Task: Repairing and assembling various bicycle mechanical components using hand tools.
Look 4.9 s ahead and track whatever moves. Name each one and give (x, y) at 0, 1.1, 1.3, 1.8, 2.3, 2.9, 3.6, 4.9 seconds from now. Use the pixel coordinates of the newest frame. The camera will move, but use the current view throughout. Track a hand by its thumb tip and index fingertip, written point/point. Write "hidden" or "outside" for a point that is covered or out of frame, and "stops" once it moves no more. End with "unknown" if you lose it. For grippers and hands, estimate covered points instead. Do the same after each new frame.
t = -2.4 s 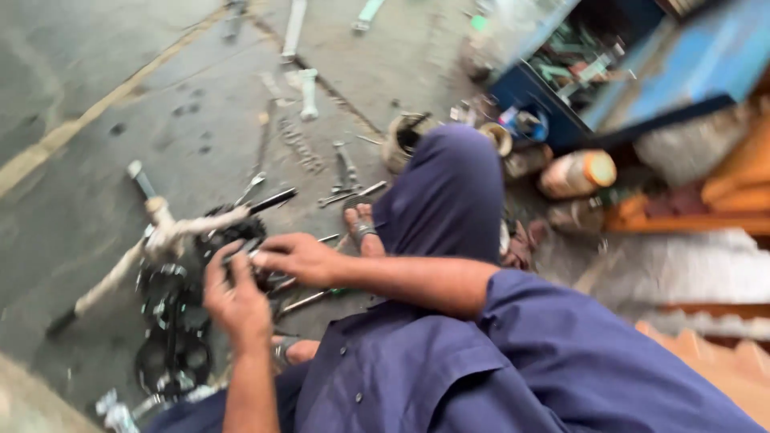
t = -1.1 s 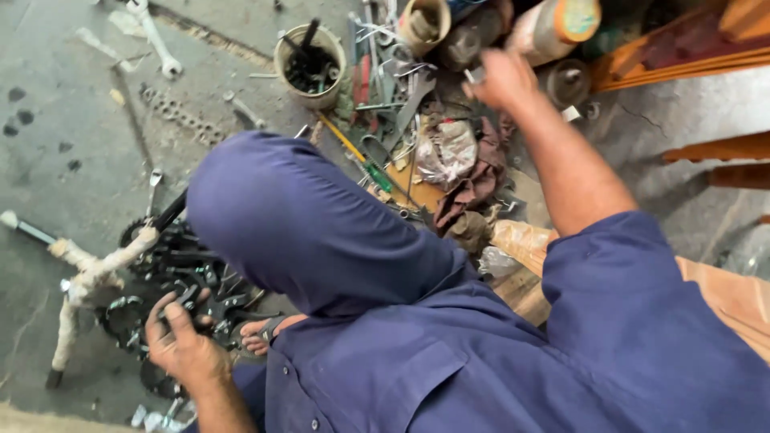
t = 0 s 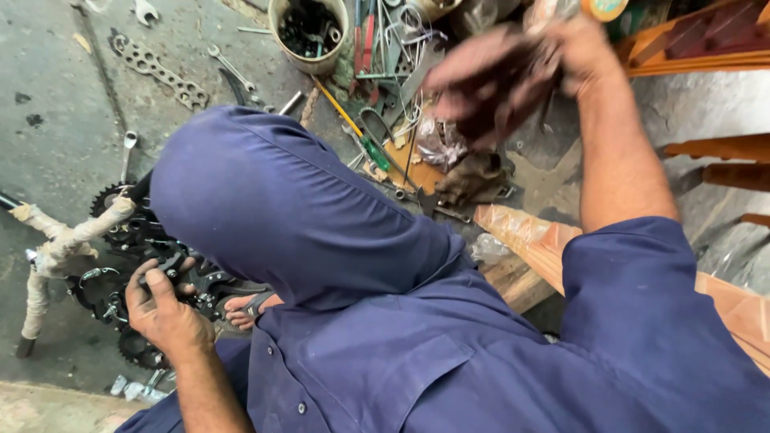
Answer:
black bicycle brake caliper: (168, 269) (163, 278) (142, 287) (126, 320) (139, 308) (137, 300) (163, 296) (189, 258)
T-handle socket wrench: hidden hidden outside (454, 39) (493, 149) (152, 102) (175, 214) hidden
left hand: (152, 269)/(154, 260) (143, 289)/(145, 269) (114, 302)/(131, 276) (88, 342)/(107, 314) (111, 321)/(119, 295) (113, 305)/(111, 284) (149, 292)/(146, 276) (180, 246)/(185, 242)

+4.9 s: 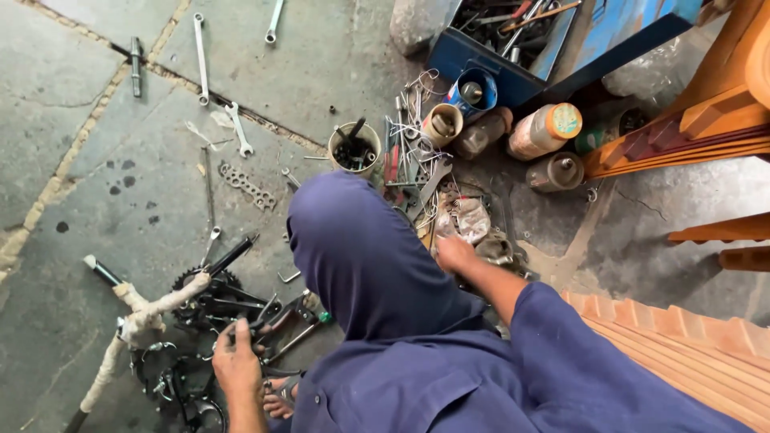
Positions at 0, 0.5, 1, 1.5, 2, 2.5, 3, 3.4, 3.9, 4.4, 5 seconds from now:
black bicycle brake caliper: (244, 333) (241, 333) (238, 340) (237, 327) (241, 327) (234, 318) (206, 340) (203, 347) (216, 329) (210, 322) (197, 360)
T-handle socket wrench: hidden hidden hidden (456, 202) (431, 185) (391, 158) (315, 107) (371, 112) (580, 100) (434, 172) (203, 286)
small grimy oil bottle: (443, 123) (443, 123) (437, 110) (423, 125) (426, 114) (452, 119) stops
left hand: (240, 322)/(243, 321) (242, 318)/(244, 320) (238, 324)/(240, 326) (237, 315)/(240, 314) (241, 317)/(245, 317) (220, 318)/(232, 305) (180, 344)/(195, 325) (174, 349)/(186, 333) (184, 334)/(200, 318) (193, 331)/(196, 312) (179, 355)/(194, 329)
right hand: (434, 255)/(439, 247) (430, 132)/(445, 116) (447, 112)/(451, 109) (431, 126)/(433, 125) (426, 137)/(431, 125) (399, 245)/(407, 232) (287, 121)/(300, 121) (351, 125)/(368, 123) (603, 48)/(592, 62) (336, 111)/(314, 93) (220, 342)/(224, 335)

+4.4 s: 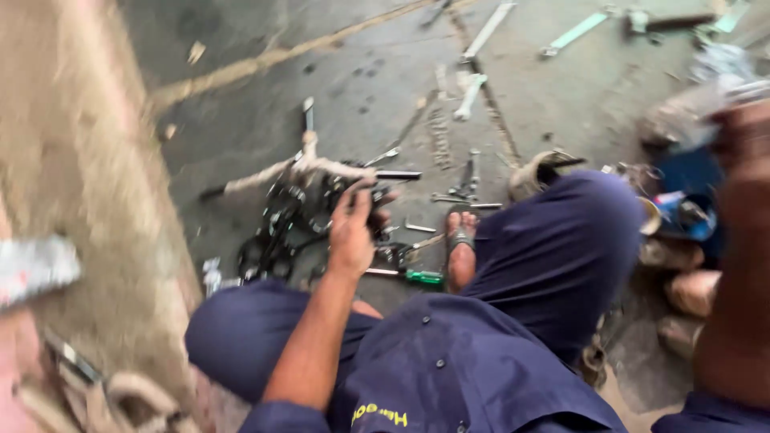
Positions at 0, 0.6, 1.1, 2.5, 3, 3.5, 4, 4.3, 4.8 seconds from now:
black bicycle brake caliper: (374, 198) (349, 214) (347, 210) (356, 195) (359, 200) (357, 200) (359, 200) stops
T-handle socket wrench: (614, 243) (420, 171) (417, 180) (402, 202) (380, 220) (378, 217) (379, 221) (380, 221) (383, 230)
left hand: (361, 194)/(370, 184) (352, 200)/(363, 193) (350, 199)/(359, 195) (335, 197)/(361, 206) (349, 203)/(358, 200) (347, 204)/(359, 205) (349, 203)/(359, 204) (353, 205)/(360, 201) (356, 204)/(363, 199)
right hand: (647, 145)/(656, 123) (379, 217)/(387, 215) (366, 219)/(382, 217) (378, 207)/(387, 200) (365, 226)/(369, 214) (365, 224)/(371, 221) (368, 230)/(383, 228) (369, 229)/(382, 229) (369, 236)/(382, 239)

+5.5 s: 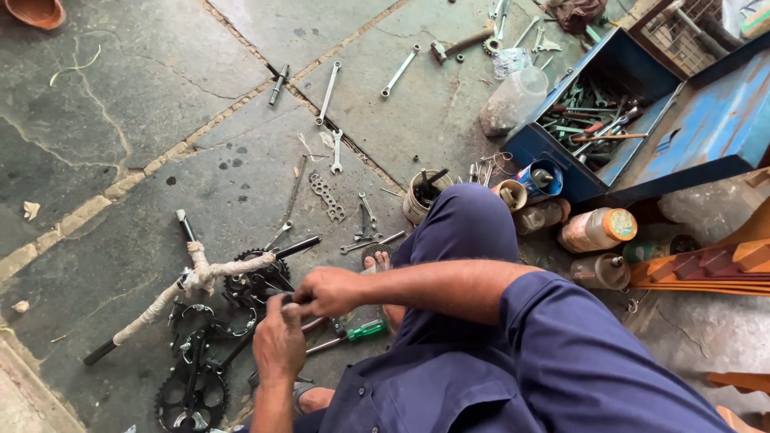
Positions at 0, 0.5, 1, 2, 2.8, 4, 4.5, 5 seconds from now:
black bicycle brake caliper: (284, 301) (289, 306) (292, 299) (308, 294) (304, 295) (289, 287) (290, 295) (252, 299)
T-handle socket wrench: (331, 289) (346, 281) (333, 276) (339, 270) (334, 271) (327, 263) (326, 260) (314, 248)
left hand: (297, 302)/(289, 299) (283, 306)/(304, 301) (271, 294)/(296, 285) (283, 284)/(319, 271) (285, 287)/(303, 270) (266, 281)/(288, 274) (265, 290)/(285, 271) (229, 294)/(241, 279)
right hand: (297, 316)/(299, 309) (304, 315)/(309, 309) (315, 301)/(297, 298) (321, 296)/(302, 305) (316, 297)/(297, 294) (312, 283)/(275, 274) (292, 294)/(275, 279) (298, 274)/(305, 250)

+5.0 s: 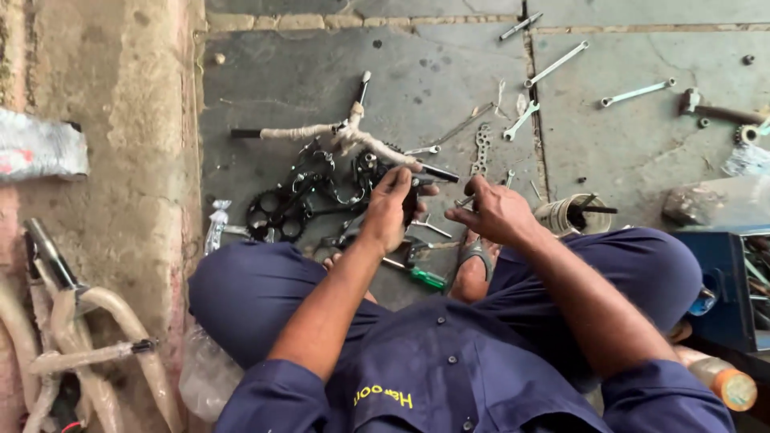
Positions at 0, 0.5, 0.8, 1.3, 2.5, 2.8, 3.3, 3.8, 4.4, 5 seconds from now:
black bicycle brake caliper: (411, 190) (423, 190) (428, 187) (432, 184) (439, 194) (442, 189) (436, 197) stops
T-handle socket wrench: (481, 196) (471, 189) (461, 221) (455, 215) (498, 173) (452, 228) (501, 172) (501, 185) (454, 217) (459, 218)
left hand: (403, 171)/(417, 169) (429, 179)/(436, 171) (436, 178)/(436, 169) (443, 179)/(442, 172) (452, 188)/(450, 182) (453, 184)/(453, 177) (449, 181)/(451, 183) (449, 181)/(449, 182) (438, 177)/(439, 177) (447, 177)/(446, 179)
right hand: (452, 204)/(469, 191) (442, 200)/(449, 196) (439, 201)/(440, 209) (445, 197)/(456, 202) (463, 207)/(459, 201) (451, 205)/(451, 212) (459, 211)/(462, 209) (449, 210)/(467, 211) (444, 206)/(448, 213) (450, 204)/(449, 214)

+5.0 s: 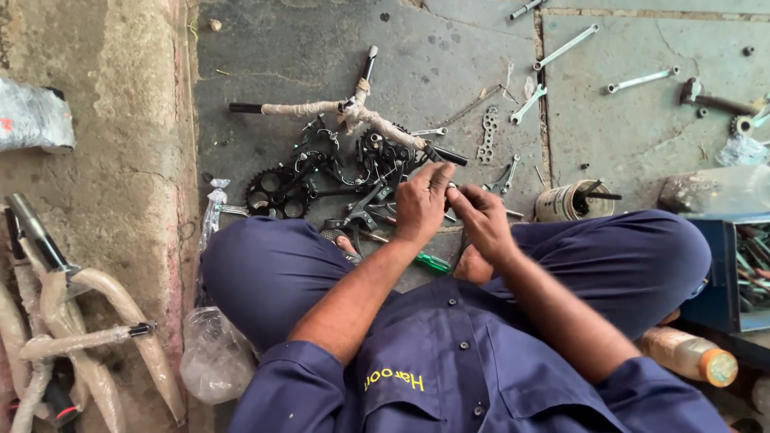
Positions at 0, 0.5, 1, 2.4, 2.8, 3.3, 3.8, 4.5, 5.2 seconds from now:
black bicycle brake caliper: (442, 189) (443, 187) (451, 182) (356, 143) (360, 145) (356, 138) (352, 139) (344, 115) (323, 122)
T-handle socket wrench: (474, 212) (511, 195) (516, 179) (443, 196) (415, 188) stops
green-handled screwdriver: (417, 256) (417, 256) (417, 256) (417, 256) (417, 256) (382, 248) (376, 242) (445, 198) (413, 208)
left hand: (451, 169)/(448, 171) (453, 175)/(452, 175) (469, 185)/(453, 181) (358, 143)/(351, 130) (360, 158)/(346, 147) (362, 144)/(344, 144) (360, 146)/(342, 137) (353, 127)/(329, 111) (334, 131)/(313, 115)
right hand: (452, 197)/(450, 207) (449, 202)/(461, 208) (473, 174)/(483, 159) (417, 213)/(417, 211) (409, 249)/(396, 238) (396, 259)/(402, 261) (391, 252)/(389, 247) (463, 227)/(457, 202) (437, 233)/(432, 198)

